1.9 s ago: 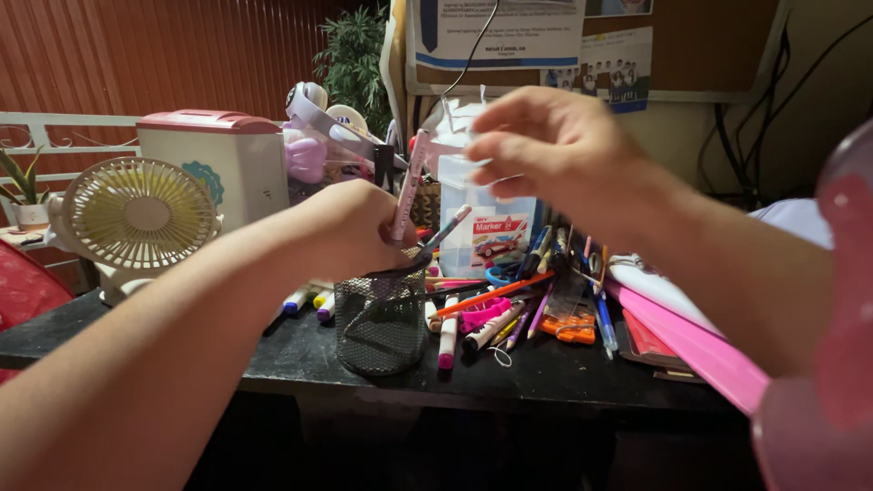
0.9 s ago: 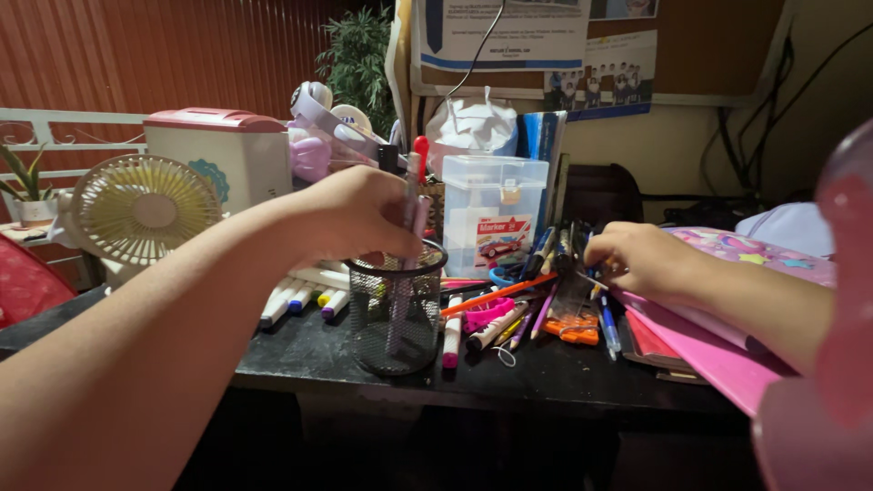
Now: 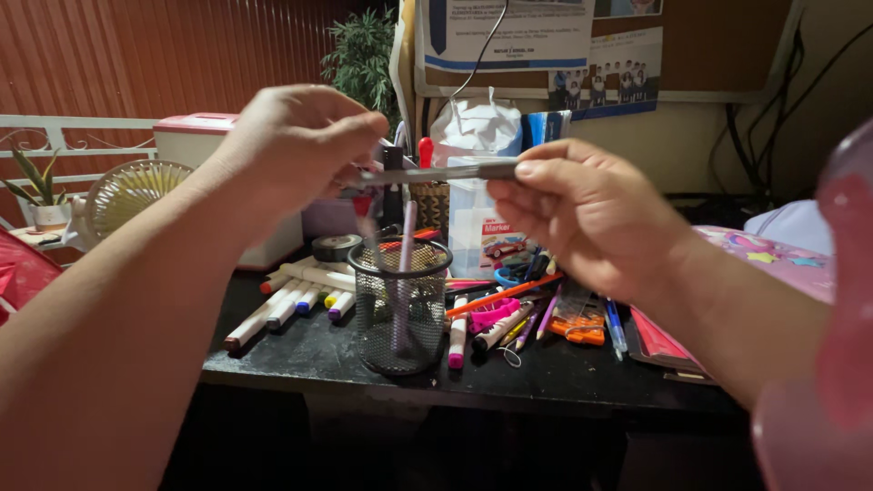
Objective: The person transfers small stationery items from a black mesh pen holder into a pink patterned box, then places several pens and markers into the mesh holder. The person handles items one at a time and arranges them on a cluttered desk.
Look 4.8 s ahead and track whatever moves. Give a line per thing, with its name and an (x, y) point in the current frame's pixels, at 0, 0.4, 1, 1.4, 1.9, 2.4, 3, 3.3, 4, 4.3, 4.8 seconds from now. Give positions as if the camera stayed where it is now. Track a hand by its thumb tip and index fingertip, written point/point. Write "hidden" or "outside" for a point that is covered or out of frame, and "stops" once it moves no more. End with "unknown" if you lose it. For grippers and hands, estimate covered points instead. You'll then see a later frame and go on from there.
clear pen with dark cap: (436, 173) (400, 163) (379, 259) (385, 250) (390, 241) (365, 243) (382, 273) (382, 273) (382, 273) (387, 270) (394, 267)
yellow-capped pen: hidden hidden hidden hidden hidden (599, 183) (484, 182) (390, 151) (390, 237) (398, 270) (413, 281)
left hand: (376, 127)/(373, 130) (356, 134)/(344, 105) (385, 204)/(382, 214) (400, 268)/(399, 216) (381, 199)/(374, 193) (349, 185)/(338, 158) (425, 142)/(432, 146) (357, 114)/(337, 105) (382, 183)/(382, 165) (392, 233)/(395, 188) (371, 247)/(366, 215)
right hand: (526, 166)/(523, 160) (503, 185)/(498, 178) (599, 211)/(587, 205) (692, 186)/(682, 182) (547, 278)/(534, 263) (642, 145)/(641, 141) (570, 189)/(548, 192) (565, 197)/(548, 204) (626, 232)/(607, 235) (630, 245)/(613, 246) (635, 256)/(621, 257)

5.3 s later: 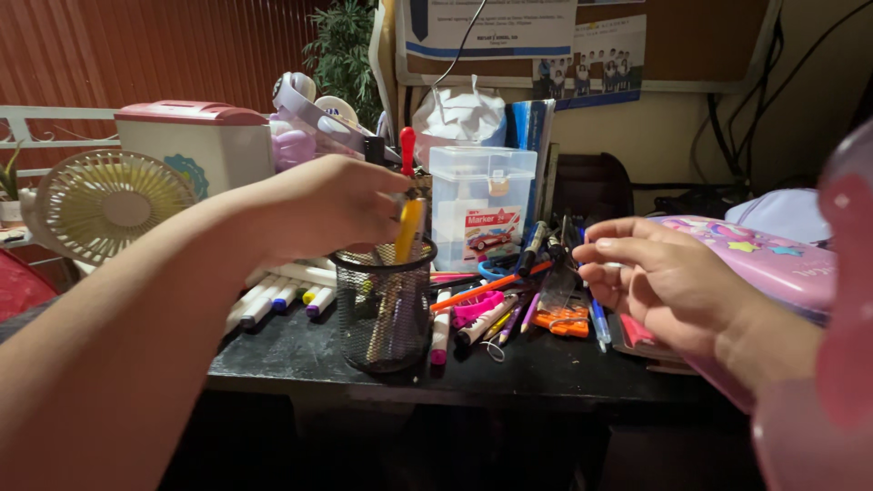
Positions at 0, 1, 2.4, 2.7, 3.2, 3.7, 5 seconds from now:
white marker with black cap: (533, 245) (548, 133) (441, 194) (451, 192) (433, 182) (381, 142) (348, 251)
left hand: (393, 229)/(405, 189) (377, 153)/(384, 147) (401, 130)/(398, 133) (401, 128)/(400, 121) (387, 120)/(385, 121) (329, 89)/(324, 88) (337, 202)/(332, 180)
right hand: (602, 242)/(593, 236) (596, 140)/(604, 125) (512, 211)/(490, 226) (527, 203)/(482, 235) (515, 210)/(499, 229) (541, 197)/(528, 204) (631, 142)/(630, 138)

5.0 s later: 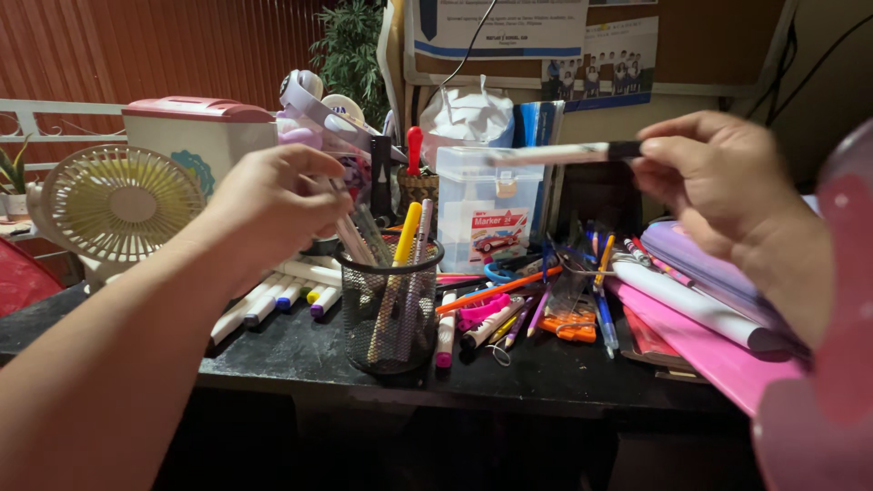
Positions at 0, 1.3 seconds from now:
white marker with black cap: (357, 250) (375, 286)
white marker with black cap: (552, 154) (346, 223)
left hand: (347, 199)/(343, 177) (341, 170)/(338, 160)
right hand: (647, 145)/(646, 140) (555, 205)/(540, 203)

